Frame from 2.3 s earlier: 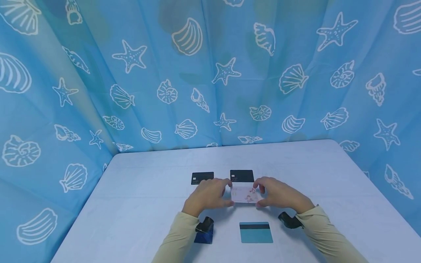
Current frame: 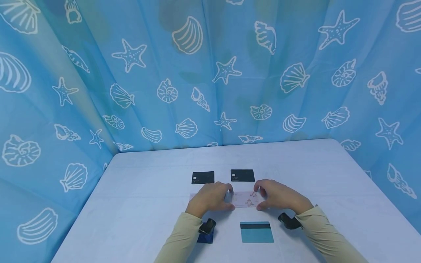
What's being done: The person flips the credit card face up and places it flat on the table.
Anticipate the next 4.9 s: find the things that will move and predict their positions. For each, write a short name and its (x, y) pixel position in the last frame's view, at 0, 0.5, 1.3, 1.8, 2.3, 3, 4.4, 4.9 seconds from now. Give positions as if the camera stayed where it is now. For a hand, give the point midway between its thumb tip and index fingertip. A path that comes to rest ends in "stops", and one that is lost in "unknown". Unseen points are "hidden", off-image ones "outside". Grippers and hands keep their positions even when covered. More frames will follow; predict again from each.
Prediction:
dark blue VIP card: (206, 237) (206, 237) (206, 237) (206, 237) (206, 237) (206, 237) (197, 234) (198, 235)
left hand: (236, 197) (234, 194) (218, 178) (203, 194) (199, 212) (193, 225) (194, 229) (193, 229)
right hand: (257, 198) (257, 198) (253, 179) (239, 179) (218, 196) (213, 217) (213, 231) (213, 231)

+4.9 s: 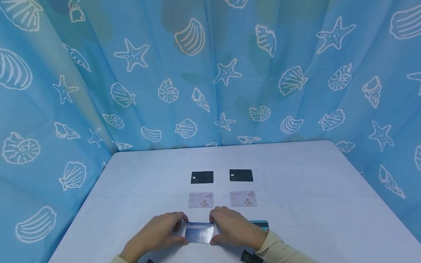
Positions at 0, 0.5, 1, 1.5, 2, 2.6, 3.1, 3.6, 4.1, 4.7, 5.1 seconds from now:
dark blue VIP card: (199, 232) (199, 233) (199, 232) (200, 231) (202, 228) (204, 225) (204, 224) stops
left hand: (193, 228) (193, 228) (193, 227) (194, 226) (203, 215) (212, 217) (214, 220) (214, 219) stops
right hand: (213, 229) (213, 229) (213, 229) (212, 228) (214, 226) (214, 221) (210, 221) (210, 220) (211, 220) (211, 221) (210, 225)

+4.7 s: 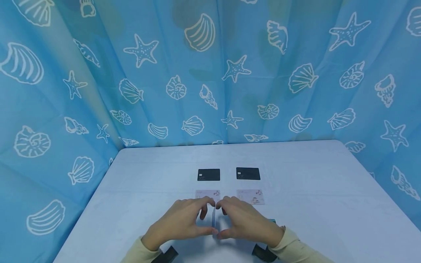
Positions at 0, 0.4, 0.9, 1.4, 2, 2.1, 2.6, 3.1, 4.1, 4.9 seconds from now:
dark blue VIP card: (214, 220) (214, 220) (215, 219) (214, 216) (210, 212) (209, 212) (207, 213) (207, 215) (206, 224) (206, 224)
left hand: (219, 215) (220, 215) (220, 215) (218, 209) (208, 205) (207, 205) (202, 208) (200, 212) (200, 219) (200, 221)

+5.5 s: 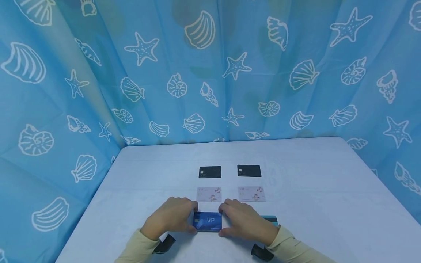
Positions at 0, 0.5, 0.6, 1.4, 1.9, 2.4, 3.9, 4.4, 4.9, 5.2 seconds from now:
teal VIP card: (271, 219) (271, 219) (271, 219) (271, 219) (271, 219) (271, 219) (271, 219) (260, 224) stops
left hand: (201, 219) (202, 219) (202, 219) (207, 208) (215, 195) (231, 188) (251, 214) (252, 218) stops
right hand: (221, 220) (221, 220) (221, 220) (223, 211) (235, 191) (250, 186) (260, 220) stops

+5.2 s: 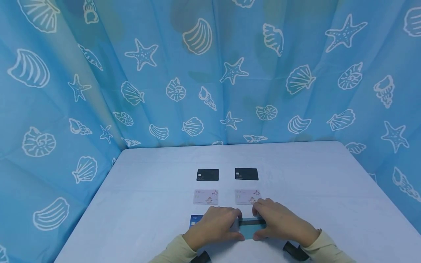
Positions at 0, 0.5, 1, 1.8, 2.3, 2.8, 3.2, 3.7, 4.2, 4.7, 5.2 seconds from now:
teal VIP card: (253, 229) (254, 229) (253, 228) (253, 226) (254, 223) (251, 221) (249, 220) (248, 221) (248, 221) (248, 219) (249, 217)
left hand: (245, 224) (245, 224) (244, 224) (244, 224) (247, 218) (253, 216) (256, 216) (257, 215) (255, 214) stops
right hand: (254, 224) (258, 227) (259, 226) (264, 225) (264, 221) (259, 218) (253, 217) (250, 217) stops

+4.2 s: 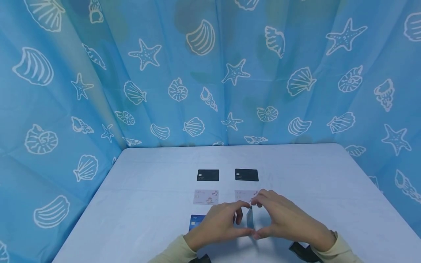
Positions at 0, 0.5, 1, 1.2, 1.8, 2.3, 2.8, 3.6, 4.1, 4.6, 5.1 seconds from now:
teal VIP card: (250, 219) (250, 217) (251, 216) (251, 216) (252, 215) (251, 213) (252, 211) (252, 211) (252, 212) (253, 213) (252, 217)
left hand: (256, 214) (255, 212) (255, 212) (255, 211) (255, 208) (253, 206) (250, 204) (246, 204) (245, 206) (244, 208) (243, 211)
right hand: (252, 218) (251, 217) (249, 217) (249, 218) (250, 218) (251, 217) (253, 215) (257, 214) (259, 215) (260, 216) (260, 219)

